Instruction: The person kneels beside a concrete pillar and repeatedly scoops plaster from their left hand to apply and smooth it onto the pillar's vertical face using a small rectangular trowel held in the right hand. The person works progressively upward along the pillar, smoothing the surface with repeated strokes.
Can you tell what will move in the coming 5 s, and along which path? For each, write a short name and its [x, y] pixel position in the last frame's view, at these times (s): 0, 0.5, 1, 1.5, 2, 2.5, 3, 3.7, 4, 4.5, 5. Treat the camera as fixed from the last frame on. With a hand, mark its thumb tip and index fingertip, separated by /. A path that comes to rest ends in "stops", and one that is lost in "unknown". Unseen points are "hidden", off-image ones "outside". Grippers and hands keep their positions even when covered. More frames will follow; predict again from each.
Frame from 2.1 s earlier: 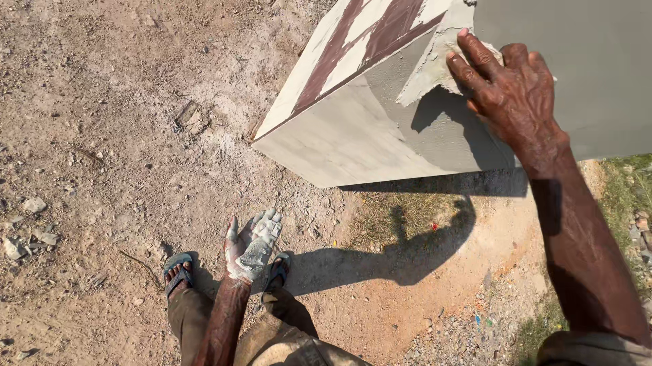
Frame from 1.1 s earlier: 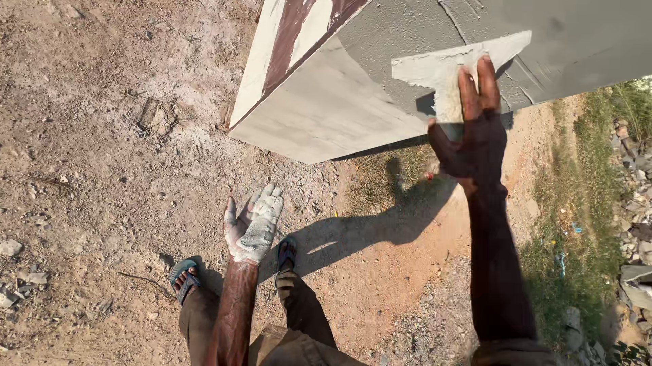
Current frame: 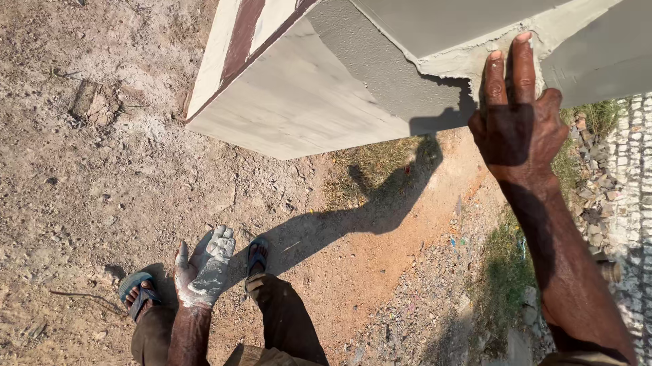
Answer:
plaster-coated T-shaped trowel: [504, 56] [510, 153] [323, 259] [332, 249] [277, 260] [289, 316] [335, 261] [247, 211] [263, 193] [230, 200] [317, 154]
left hand: [179, 239]/[215, 222] [352, 168]/[382, 177] [274, 195]/[305, 186] [233, 191]/[299, 211] [246, 192]/[282, 194] [249, 170]/[299, 152] [234, 169]/[268, 178] [158, 165]/[205, 153] [191, 159]/[229, 153] [228, 153]/[241, 144] [198, 139]/[225, 142]
right hand: [493, 111]/[501, 64] [492, 189]/[502, 159] [327, 277]/[331, 240] [342, 254]/[325, 237] [289, 267]/[267, 259] outside [346, 289]/[314, 263] [244, 228]/[251, 203] [274, 202]/[252, 194] [228, 211]/[232, 182] [321, 172]/[310, 153]

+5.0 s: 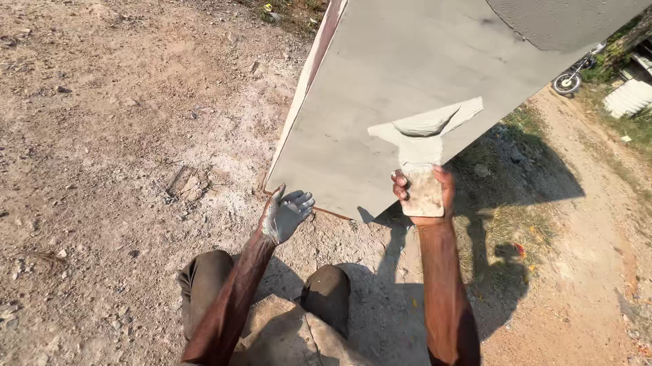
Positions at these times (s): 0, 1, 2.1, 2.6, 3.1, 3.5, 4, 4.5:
plaster-coated T-shaped trowel: [422, 147] outside [518, 118] [351, 215] [418, 35] [403, 6] [413, 34] [508, 95]
left hand: [283, 175]/[309, 184] [286, 203]/[313, 208] [325, 186]/[344, 194] [339, 156]/[356, 160] [286, 186]/[312, 186] [282, 214]/[310, 210] [296, 224]/[316, 228] [308, 228]/[321, 236]
right hand: [434, 168]/[412, 153] [469, 2]/outside [499, 146]/[521, 111] [370, 216]/[350, 221] [423, 82]/[426, 38] [444, 41]/outside [456, 67]/[436, 28] [502, 131]/[504, 100]

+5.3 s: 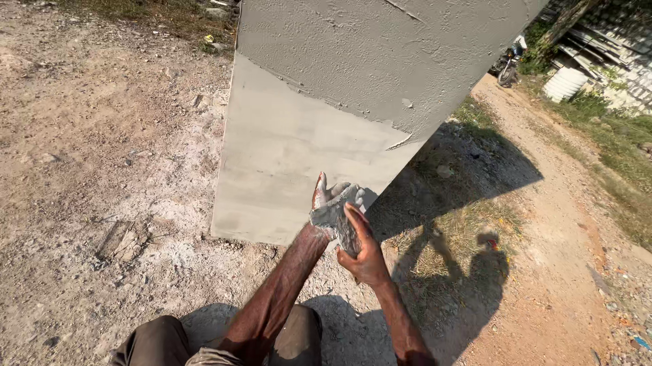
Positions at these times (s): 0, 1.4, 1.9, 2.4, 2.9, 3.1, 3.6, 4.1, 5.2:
plaster-coated T-shaped trowel: [341, 219] outside outside outside outside [497, 26] [441, 156] [316, 267] [510, 29]
left hand: [315, 165]/[351, 177] [201, 212]/[248, 200] [199, 225]/[240, 211] [206, 231]/[246, 218] [232, 226]/[267, 220] [244, 226]/[277, 223] [347, 137]/[397, 146] [238, 202]/[277, 194] [235, 255]/[259, 257]
right hand: [341, 245]/[349, 205] [405, 2]/outside outside outside [482, 63]/outside [523, 91]/[513, 26] [448, 194]/[444, 151] [318, 283]/[318, 253] [492, 30]/outside

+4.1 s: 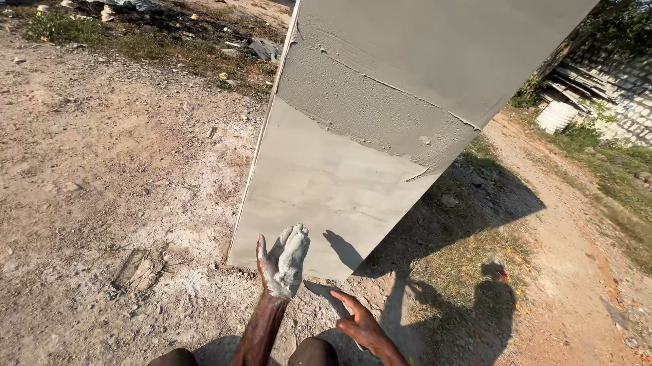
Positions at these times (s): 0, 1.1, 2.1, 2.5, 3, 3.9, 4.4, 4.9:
plaster-coated T-shaped trowel: [331, 298] [513, 76] [423, 118] [292, 282] [349, 243] outside outside [550, 76]
left hand: [258, 232]/[294, 224] [253, 285]/[276, 287] [236, 212]/[269, 204] [232, 234]/[272, 218] [234, 232]/[272, 219] [215, 256]/[260, 237] [221, 262]/[263, 246] [243, 256]/[280, 247]
right hand: [334, 315]/[333, 283] [497, 77]/[545, 36] [429, 140]/[416, 123] [300, 305]/[296, 264] [353, 268]/[333, 255] [419, 3]/outside [430, 25]/outside [576, 129]/[573, 80]

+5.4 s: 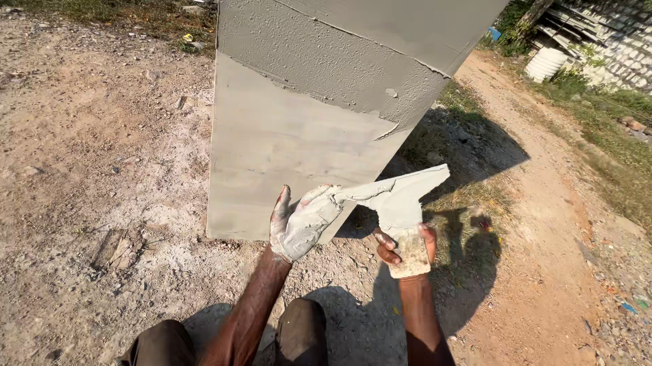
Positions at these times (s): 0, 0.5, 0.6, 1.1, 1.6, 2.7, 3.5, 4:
plaster-coated T-shaped trowel: [399, 211] [290, 261] [309, 254] [291, 297] [306, 110] [337, 107] [400, 164] [400, 107]
left hand: [279, 187]/[321, 185] [199, 210]/[242, 194] [212, 206]/[254, 198] [255, 224]/[282, 223] [207, 256]/[235, 239] [228, 300]/[247, 297] [253, 279]/[270, 275] [232, 288]/[254, 273]
right hand: [426, 224]/[398, 216] [293, 279]/[292, 248] [306, 266]/[305, 245] [308, 283]/[279, 287] [321, 148]/[312, 107] [367, 132]/[343, 105] [395, 193]/[402, 163] [380, 137]/[408, 108]

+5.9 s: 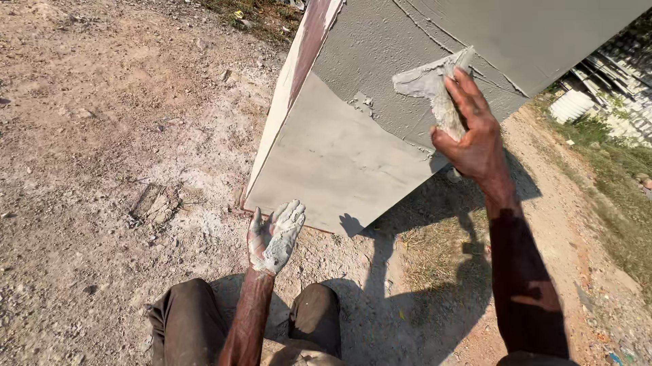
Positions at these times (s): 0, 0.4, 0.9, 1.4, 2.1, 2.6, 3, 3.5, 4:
plaster-coated T-shaped trowel: [438, 89] [387, 5] [378, 11] [439, 57] [508, 169] [308, 265] [325, 282] [301, 282] [357, 144]
left hand: [252, 198]/[291, 189] [237, 208]/[273, 198] [238, 214]/[273, 205] [256, 216]/[286, 211] [381, 172]/[418, 185] [254, 212]/[289, 206] [273, 208]/[308, 234] [285, 206]/[317, 220] [241, 241]/[267, 223]
right hand: [435, 132]/[447, 89] [421, 44]/outside [414, 49]/outside [457, 98]/[449, 45] [510, 212]/[512, 173] [310, 290]/[313, 258] [340, 286]/[315, 276] [315, 276]/[300, 282] [357, 180]/[361, 142]

